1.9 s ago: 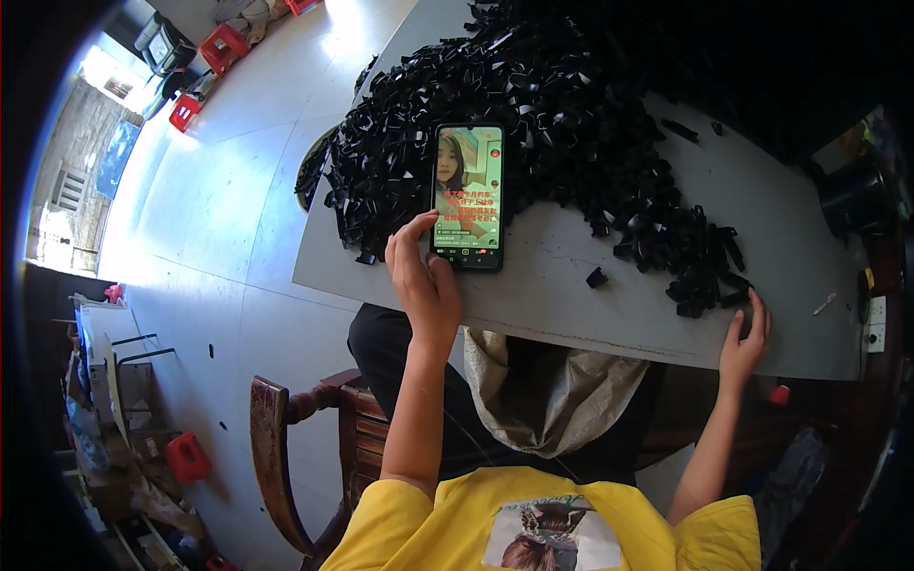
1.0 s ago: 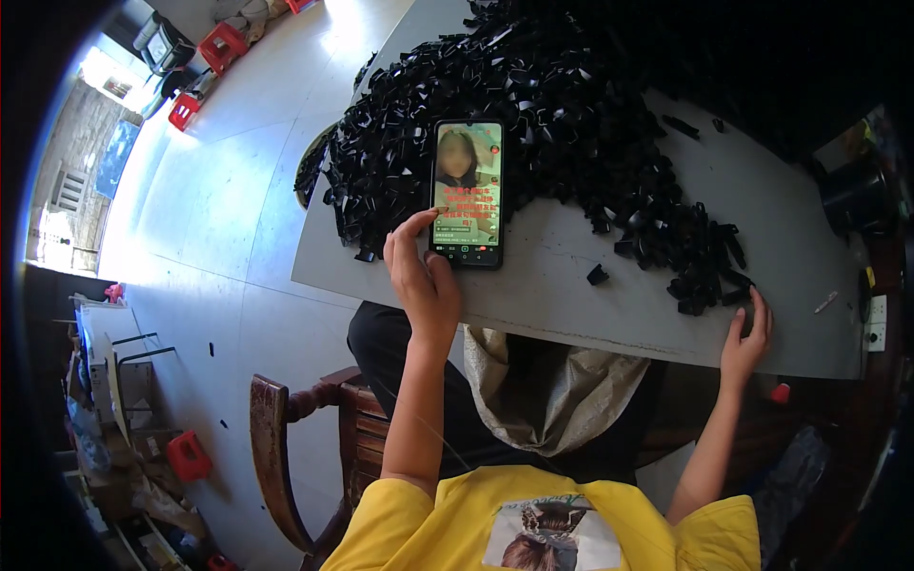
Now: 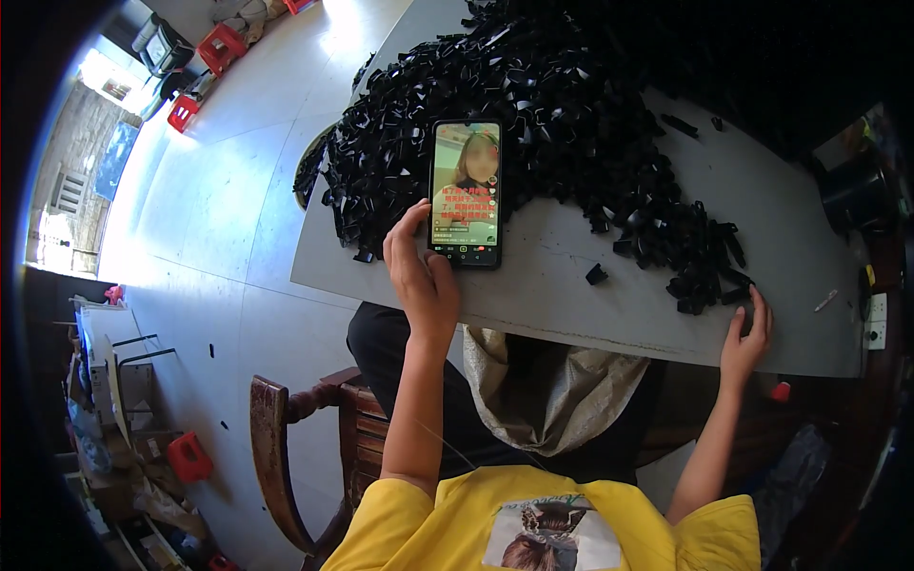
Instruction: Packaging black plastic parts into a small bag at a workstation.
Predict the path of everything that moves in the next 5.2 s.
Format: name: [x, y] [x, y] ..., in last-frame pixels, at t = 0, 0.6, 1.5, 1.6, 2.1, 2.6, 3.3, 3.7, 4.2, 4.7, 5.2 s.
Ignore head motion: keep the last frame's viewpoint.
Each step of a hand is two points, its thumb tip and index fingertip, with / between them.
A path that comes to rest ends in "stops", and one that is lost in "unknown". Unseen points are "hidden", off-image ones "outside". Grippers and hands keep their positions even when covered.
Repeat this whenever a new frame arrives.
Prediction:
left hand: [428, 258]/[423, 207] [433, 258]/[426, 202] [432, 261]/[413, 192] [431, 262]/[412, 192] [432, 261]/[414, 194] [428, 264]/[412, 199] [428, 264]/[408, 195] [429, 264]/[410, 195] [427, 264]/[405, 197] [428, 265]/[408, 199] [430, 267]/[415, 201]

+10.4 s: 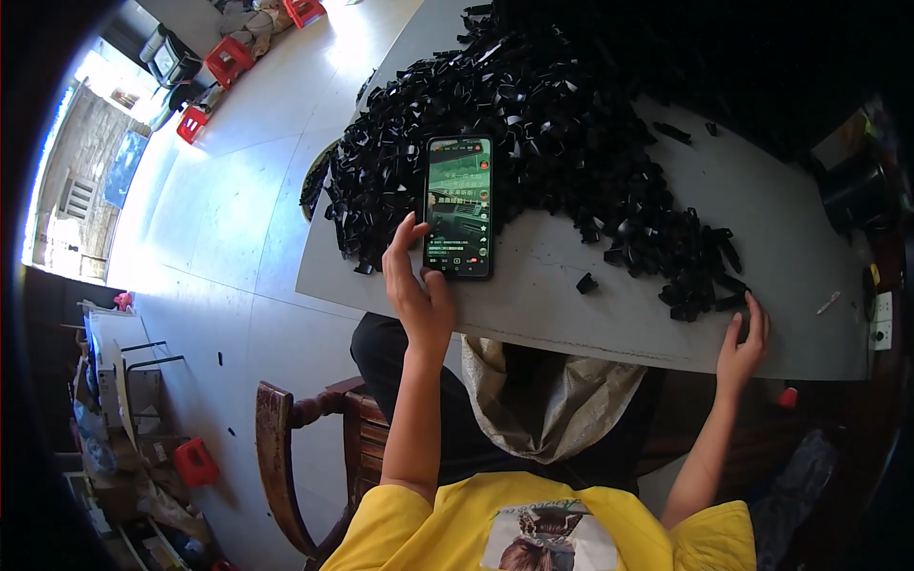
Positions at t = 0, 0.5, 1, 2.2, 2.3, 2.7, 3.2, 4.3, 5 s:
small black plastic clip piece: [587, 284] [587, 284] [587, 284] [590, 385] [590, 384] [591, 384] hidden hidden hidden
long black plastic clip: [730, 301] [730, 301] [736, 326] [614, 387] [614, 385] [616, 386] hidden [712, 375] hidden
long black plastic clip: [731, 284] [731, 284] [731, 284] [731, 284] [731, 284] [731, 284] [731, 284] [706, 348] [676, 394]
small black plastic clip piece: hidden hidden hidden hidden hidden hidden hidden [637, 359] [646, 388]
left hand: [425, 276]/[408, 214] [425, 263]/[398, 217] [563, 309]/[570, 285] [579, 407]/[575, 396] [579, 406]/[574, 395] [581, 409]/[574, 399] [605, 429]/[618, 463] [630, 373]/[634, 359] [642, 402]/[635, 394]
right hand: [742, 315]/[748, 294] [736, 315]/[745, 294] [729, 318]/[733, 306] [604, 416]/[604, 377] [605, 415]/[606, 376] [605, 418]/[607, 379] [567, 467]/[564, 449] [680, 373]/[696, 345] [662, 411]/[658, 385]

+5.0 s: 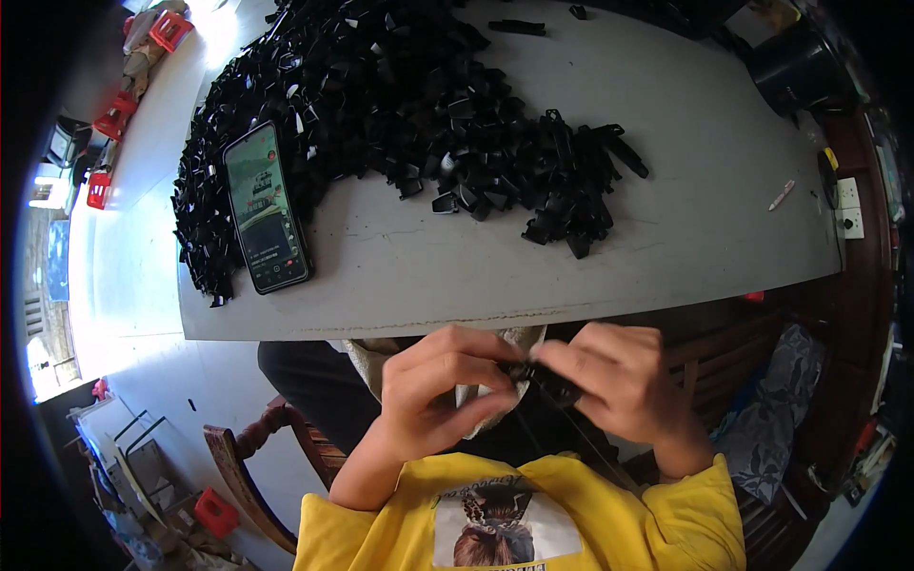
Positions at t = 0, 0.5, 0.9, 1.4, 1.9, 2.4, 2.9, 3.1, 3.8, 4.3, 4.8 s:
long black plastic clip: [627, 157] [627, 157] [641, 182] [642, 224] [534, 334] hidden hidden hidden hidden hidden hidden
small black plastic clip piece: hidden hidden [524, 241] [495, 274] [503, 334] hidden hidden hidden hidden hidden hidden
long black plastic clip: hidden hidden hidden hidden hidden hidden [606, 148] [593, 149] [496, 345] [456, 365] [461, 389]
small black plastic clip piece: hidden hidden hidden hidden hidden hidden hidden [544, 234] [449, 354] [389, 365] [409, 396]
left hand: [510, 392]/[503, 380] [534, 316]/[546, 295] [516, 260]/[522, 249] [493, 294]/[490, 283] [500, 351]/[495, 340] [529, 388]/[567, 397] [542, 240]/[541, 216] [525, 242]/[533, 212] [455, 369]/[462, 328] [392, 384]/[378, 349] [403, 416]/[409, 380]
right hand: [565, 381]/[543, 356] [585, 332]/[579, 316] [655, 192]/[655, 170] [672, 243]/[645, 212] [571, 352]/[558, 318] [528, 402]/[517, 394] [608, 175]/[598, 138] [608, 162]/[595, 121] [501, 361]/[503, 320] [489, 388]/[493, 350] [483, 405]/[464, 372]

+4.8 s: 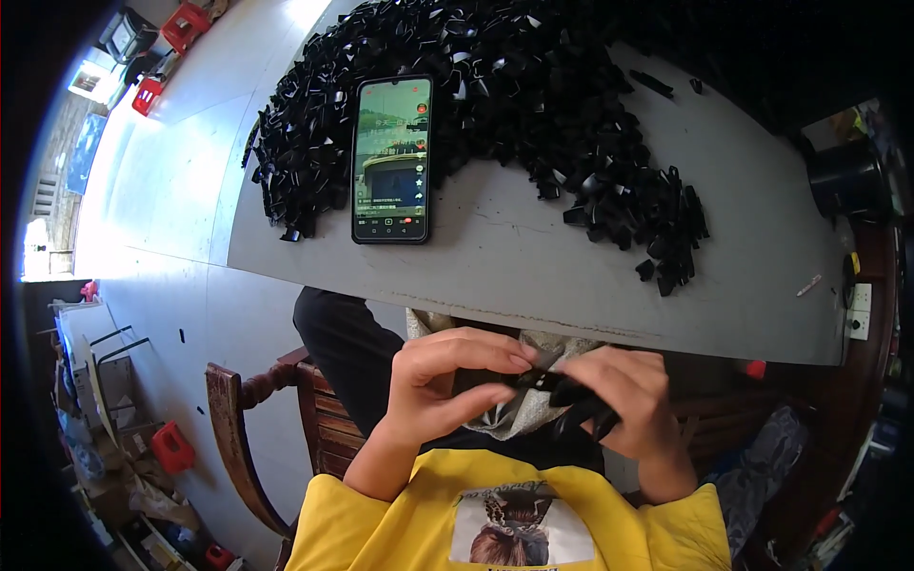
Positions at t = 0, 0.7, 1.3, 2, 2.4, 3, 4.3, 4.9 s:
long black plastic clip: hidden hidden [706, 227] [716, 259] [637, 330] [619, 351] hidden hidden
small black plastic clip piece: hidden hidden hidden [610, 280] [601, 315] [595, 345] hidden hidden
long black plastic clip: hidden hidden hidden hidden hidden hidden [684, 211] [583, 337]
left hand: [514, 398]/[523, 365] [555, 395]/[589, 438] [627, 284]/[637, 270] [604, 296]/[611, 285] [588, 330]/[594, 318] [580, 362]/[587, 353] [556, 233]/[566, 215] [540, 340]/[542, 327]
right hand: [566, 402]/[566, 368] [555, 437]/[545, 427] [704, 233]/[711, 215] [711, 272]/[725, 265] [654, 347]/[662, 320] [637, 377]/[646, 341] [673, 201]/[686, 207] [584, 352]/[595, 317]

